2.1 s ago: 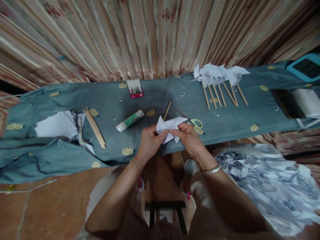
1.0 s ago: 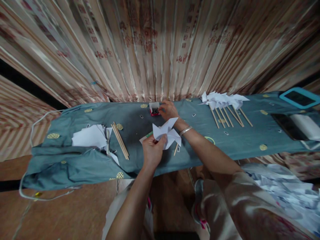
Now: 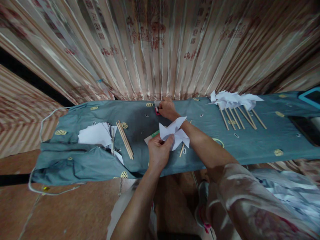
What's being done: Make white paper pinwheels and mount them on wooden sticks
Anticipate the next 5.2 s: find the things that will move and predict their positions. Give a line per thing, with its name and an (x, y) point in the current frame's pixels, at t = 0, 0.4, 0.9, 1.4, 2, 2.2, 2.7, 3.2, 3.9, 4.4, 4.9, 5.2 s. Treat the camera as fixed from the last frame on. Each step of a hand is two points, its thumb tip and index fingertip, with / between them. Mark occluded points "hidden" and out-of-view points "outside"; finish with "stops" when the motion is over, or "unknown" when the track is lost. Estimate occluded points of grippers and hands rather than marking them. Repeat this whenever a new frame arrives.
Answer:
white paper pinwheel: (174, 134) (174, 134) (166, 129) (171, 128) (178, 130) (181, 129) (184, 130) (189, 131) stops
wooden stick: (185, 141) (185, 141) (185, 141) (188, 136) (183, 131) (182, 130) (178, 127) stops
left hand: (173, 135)/(174, 133) (173, 136)/(174, 134) (168, 131)/(164, 129) (174, 131)/(170, 130) (180, 131)/(178, 129) (183, 131)/(181, 131) (186, 132)/(184, 132) (191, 133)/(188, 132) (193, 133)/(190, 132) (193, 133)/(190, 132) (193, 134)/(189, 133) (191, 134)/(188, 134)
right hand: (161, 109)/(158, 110) (161, 107)/(160, 110) (183, 136)/(183, 137) (184, 137)/(182, 137) (188, 140)/(182, 139) (186, 141)/(181, 138) (185, 139)/(183, 136) (186, 140)/(184, 134) (187, 141)/(184, 138) (189, 143)/(186, 139) (189, 144)/(187, 143) (189, 145)/(188, 144)

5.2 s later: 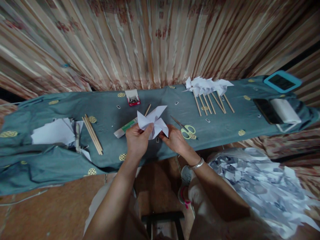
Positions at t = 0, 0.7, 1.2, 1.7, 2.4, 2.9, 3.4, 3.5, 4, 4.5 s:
white paper pinwheel: (154, 122) (154, 124) (154, 124) (152, 122) (148, 122) (149, 124) (160, 129) (162, 129) stops
small metal thumbtack: hidden hidden hidden hidden (164, 133) (170, 128) (164, 132) stops
left hand: (155, 124)/(153, 124) (155, 126)/(153, 126) (155, 126)/(154, 126) (153, 123)/(152, 122) (149, 124)/(148, 123) (150, 126)/(150, 124) (160, 131)/(161, 130) (162, 131)/(162, 131) (165, 132)/(163, 134) (164, 133)/(163, 133)
right hand: (161, 135)/(160, 134) (162, 135)/(158, 134) (163, 136)/(160, 136) (162, 136)/(159, 136) (166, 133)/(163, 135) (171, 129)/(171, 130) (165, 134)/(164, 135) stops

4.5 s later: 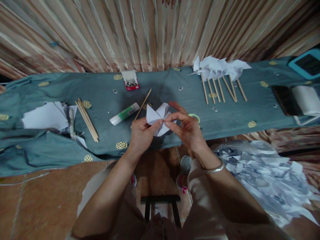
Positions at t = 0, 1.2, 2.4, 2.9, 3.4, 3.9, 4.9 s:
white paper pinwheel: (161, 119) (162, 121) (163, 121) (163, 120) (165, 119) (164, 117) (157, 114)
left hand: (164, 121)/(163, 121) (167, 122)/(165, 122) (170, 123)/(166, 122) (169, 122)/(165, 120) (170, 122)/(166, 120) (169, 119)/(165, 118) (157, 113)/(157, 117)
right hand: (165, 123)/(164, 122) (165, 124)/(166, 122) (165, 123)/(166, 124) (165, 122)/(171, 109) (167, 121)/(173, 106) (169, 121)/(171, 118) (162, 118)/(163, 118)

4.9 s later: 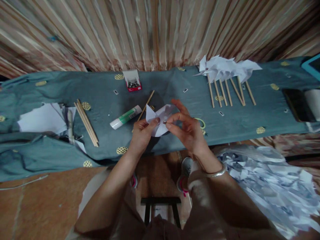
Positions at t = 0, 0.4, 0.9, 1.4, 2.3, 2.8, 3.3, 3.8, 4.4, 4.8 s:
left hand: (161, 119)/(161, 122) (160, 117)/(157, 117) (162, 119)/(160, 119) (162, 119)/(160, 120) (166, 120)/(161, 123) (166, 122)/(164, 123) (166, 119)/(163, 125) (165, 118)/(163, 125) (166, 120)/(163, 119) (167, 120)/(164, 121)
right hand: (167, 124)/(168, 124) (175, 122)/(172, 122) (173, 111)/(170, 119) (169, 116)/(166, 125) (169, 117)/(164, 121) (169, 116)/(164, 120) (170, 117)/(165, 119) (170, 116)/(165, 120) (172, 115)/(170, 121) (170, 116)/(168, 117)

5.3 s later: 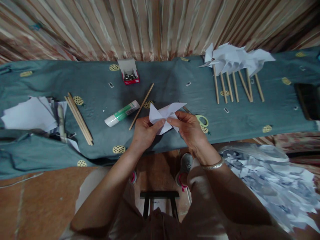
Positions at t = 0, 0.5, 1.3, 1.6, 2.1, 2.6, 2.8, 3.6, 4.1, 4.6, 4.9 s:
white paper pinwheel: (166, 118) (166, 118) (147, 106) (147, 107) (146, 107) (150, 112) (151, 113) (161, 124) stops
small metal thumbtack: hidden hidden (170, 123) (170, 122) (167, 124) (166, 125) (167, 126) stops
left hand: (167, 120)/(165, 122) (168, 120)/(165, 120) (148, 107)/(146, 108) (149, 108)/(147, 110) (148, 109)/(147, 108) (151, 114)/(150, 112) (152, 115)/(151, 113) (165, 126)/(162, 127) (167, 128)/(164, 126) stops
right hand: (166, 119)/(169, 119) (167, 118)/(168, 119) (180, 114)/(176, 113) (172, 123)/(168, 126) (169, 126)/(167, 127) (165, 126)/(165, 130) (168, 126)/(167, 130) (166, 130)/(166, 131) stops

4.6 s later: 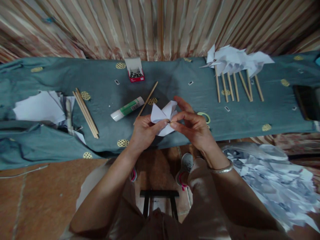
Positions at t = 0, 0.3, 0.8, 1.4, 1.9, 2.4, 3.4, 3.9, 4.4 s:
right hand: (170, 125)/(171, 124) (171, 125)/(171, 125) (171, 123)/(171, 124) (170, 123)/(170, 123) (171, 120)/(176, 112) (170, 121)/(171, 119) stops

